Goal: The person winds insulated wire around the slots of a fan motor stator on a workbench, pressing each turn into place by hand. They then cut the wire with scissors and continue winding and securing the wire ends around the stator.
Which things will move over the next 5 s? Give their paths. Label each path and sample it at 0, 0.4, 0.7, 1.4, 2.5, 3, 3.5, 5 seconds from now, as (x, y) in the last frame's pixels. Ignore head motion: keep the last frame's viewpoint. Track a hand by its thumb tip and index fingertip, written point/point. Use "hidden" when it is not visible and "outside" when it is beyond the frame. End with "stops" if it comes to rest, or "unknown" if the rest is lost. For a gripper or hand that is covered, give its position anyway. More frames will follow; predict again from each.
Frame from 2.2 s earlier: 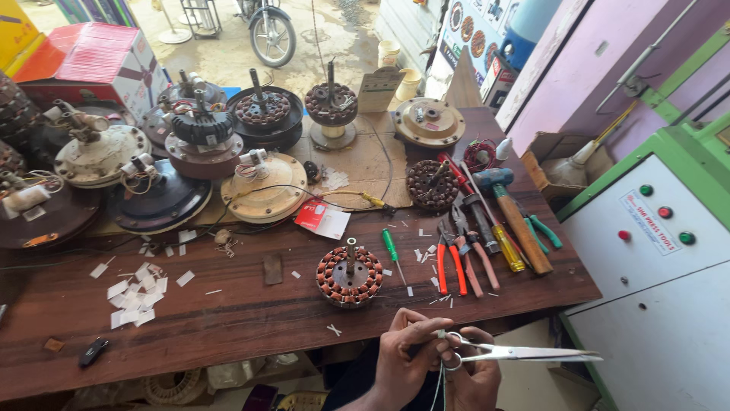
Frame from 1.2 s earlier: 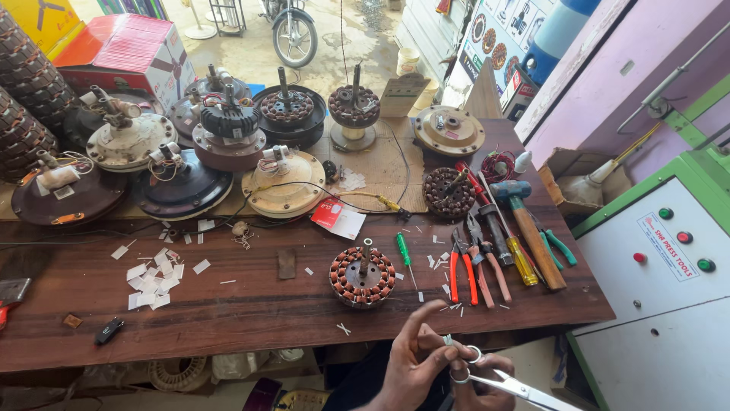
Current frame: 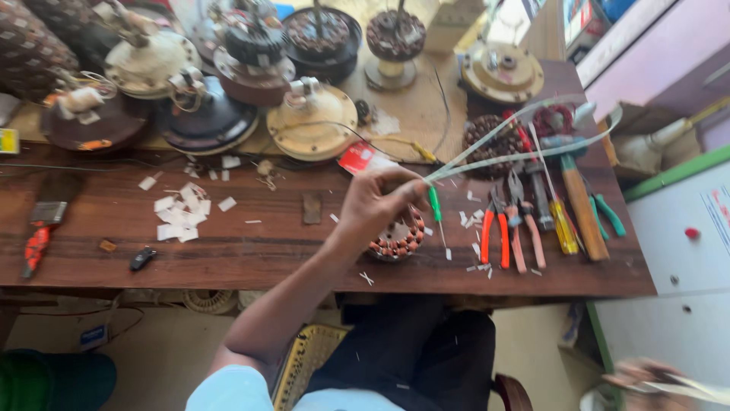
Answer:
steel scissors: (675, 384) (448, 278) (444, 262) (455, 260) (469, 228) stops
long white insulation strip: (559, 126) (558, 228) (536, 215) (545, 258) stops
copper-wound fan stator: (395, 234) (395, 234) (395, 234) (395, 234) (393, 234) (388, 237) (388, 237) (383, 256)
left hand: (422, 188)/(426, 190) (442, 244)/(441, 248) (437, 236)/(435, 242) (445, 230)/(443, 238) (355, 242)/(356, 243) (350, 242)/(354, 244) (350, 244)/(354, 239) (388, 225)/(392, 216)
right hand: (623, 370)/(632, 332) (435, 343)/(422, 305) (440, 318)/(427, 289) (451, 309)/(444, 297) (458, 271)/(452, 261) (466, 252)/(456, 244) (425, 197)/(421, 195) (412, 228)/(410, 230)

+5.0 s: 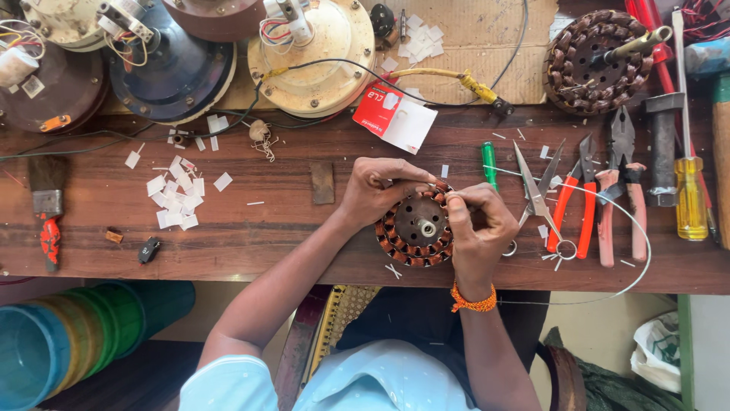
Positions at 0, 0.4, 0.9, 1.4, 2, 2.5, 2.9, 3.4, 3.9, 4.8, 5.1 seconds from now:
left hand: (423, 188)/(429, 178) (423, 187)/(430, 178) (424, 186)/(432, 177) (426, 186)/(432, 177) (433, 191)/(437, 180) (435, 191)/(438, 181) (437, 194)/(440, 183) (438, 194)/(441, 185) (439, 194)/(441, 184) (436, 179)/(443, 155) (434, 180)/(440, 169)
right hand: (454, 197)/(452, 199) (451, 197)/(449, 199) (440, 193)/(441, 193) (444, 193)/(448, 181) (444, 191)/(452, 182) (452, 191)/(456, 183) (454, 194)/(460, 184) (452, 194)/(458, 185) (447, 195)/(452, 183) (481, 181)/(479, 176) (474, 184)/(473, 180)

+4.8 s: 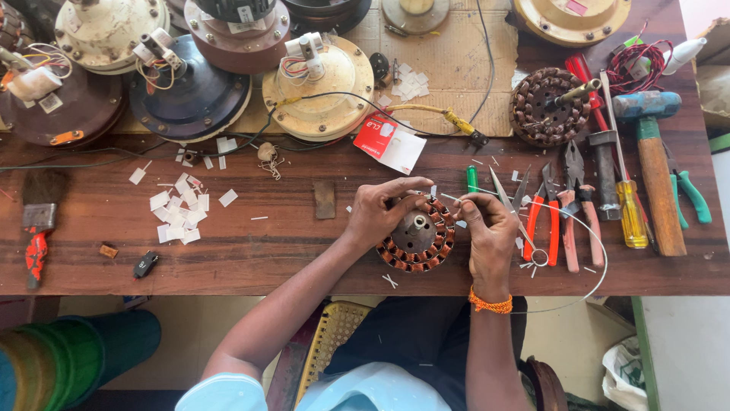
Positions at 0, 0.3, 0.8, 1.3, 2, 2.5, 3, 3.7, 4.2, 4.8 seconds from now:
small white insulation piece: hidden hidden hidden hidden hidden (408, 161) (433, 170) (435, 184) (436, 188) (436, 190)
left hand: (424, 199)/(430, 179) (423, 201)/(428, 191) (430, 209)/(438, 200) (443, 222)/(456, 217) (443, 220)/(459, 212) (419, 163)/(419, 158) (432, 170)/(433, 167) (435, 184)/(436, 175) (433, 192)/(436, 182) (433, 190)/(434, 185)
right hand: (463, 203)/(461, 199) (457, 205)/(455, 202) (444, 211)/(451, 198) (453, 219)/(458, 210) (447, 212)/(449, 200) (456, 194)/(446, 183) (465, 216)/(460, 206) (446, 197)/(444, 189) (463, 192)/(457, 191) (465, 198)/(460, 198)

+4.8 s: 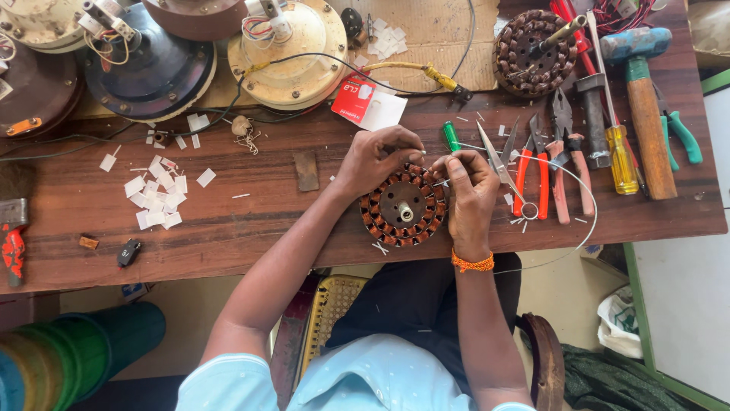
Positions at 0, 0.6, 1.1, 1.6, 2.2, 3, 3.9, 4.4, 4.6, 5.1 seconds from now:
right hand: (452, 159)/(447, 159) (444, 161)/(440, 161) (444, 160)/(440, 160) (445, 161)/(440, 160) (434, 159)/(434, 155) (442, 167)/(444, 162) (437, 174)/(440, 166) (433, 178)/(436, 169) (434, 176)/(435, 169) (442, 170)/(440, 167)

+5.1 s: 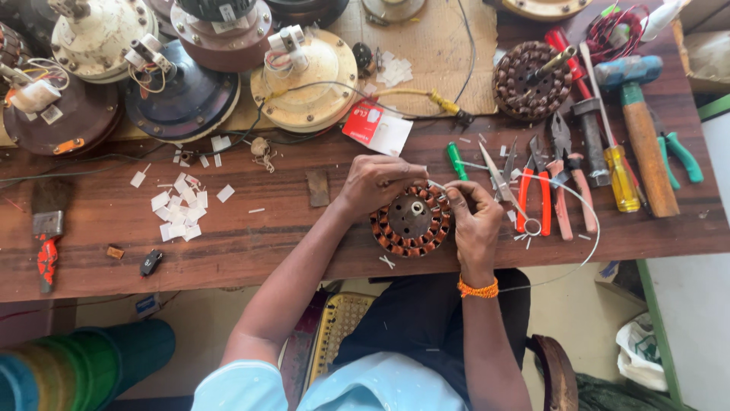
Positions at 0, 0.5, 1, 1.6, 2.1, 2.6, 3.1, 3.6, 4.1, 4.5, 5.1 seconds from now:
left hand: (417, 181)/(425, 170) (432, 196)/(432, 179) (436, 192)/(438, 177) (439, 197)/(445, 178) (440, 197)/(452, 177) (443, 189)/(443, 175) (432, 164)/(429, 157) (433, 167)/(432, 156) (438, 170)/(439, 157) (442, 179)/(442, 168) (434, 177)/(434, 167)
right hand: (447, 189)/(445, 187) (439, 194)/(444, 180) (442, 188)/(447, 182) (443, 193)/(447, 186) (449, 194)/(452, 186) (469, 199)/(475, 177) (474, 201)/(463, 193) (452, 196)/(447, 185) (461, 205)/(456, 192) (463, 210)/(458, 198) (469, 216)/(460, 206)

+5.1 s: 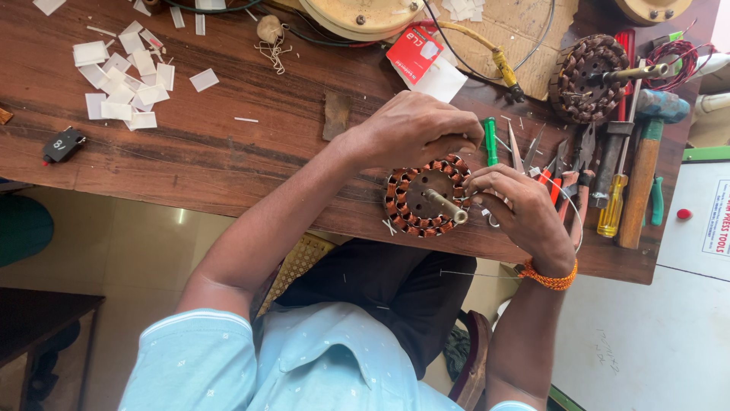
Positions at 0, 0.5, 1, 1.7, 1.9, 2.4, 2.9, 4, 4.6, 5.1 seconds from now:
small white insulation piece: hidden hidden hidden hidden hidden (473, 181) (470, 136) (471, 142) hidden hidden
left hand: (468, 150)/(471, 138) (461, 188)/(484, 168) (451, 196)/(476, 201) (447, 197)/(465, 192) (442, 191)/(467, 187) (464, 183)/(495, 156) (462, 141)/(480, 74) (461, 143)/(494, 92) (431, 145)/(454, 151) (438, 162)/(462, 162)
right hand: (475, 199)/(472, 186) (471, 206)/(472, 194) (461, 211)/(465, 197) (456, 209)/(460, 195) (453, 209)/(461, 197) (479, 205)/(480, 192) (463, 220)/(476, 206) (470, 194)/(478, 189) (466, 186)/(475, 172) (469, 170)/(490, 148)

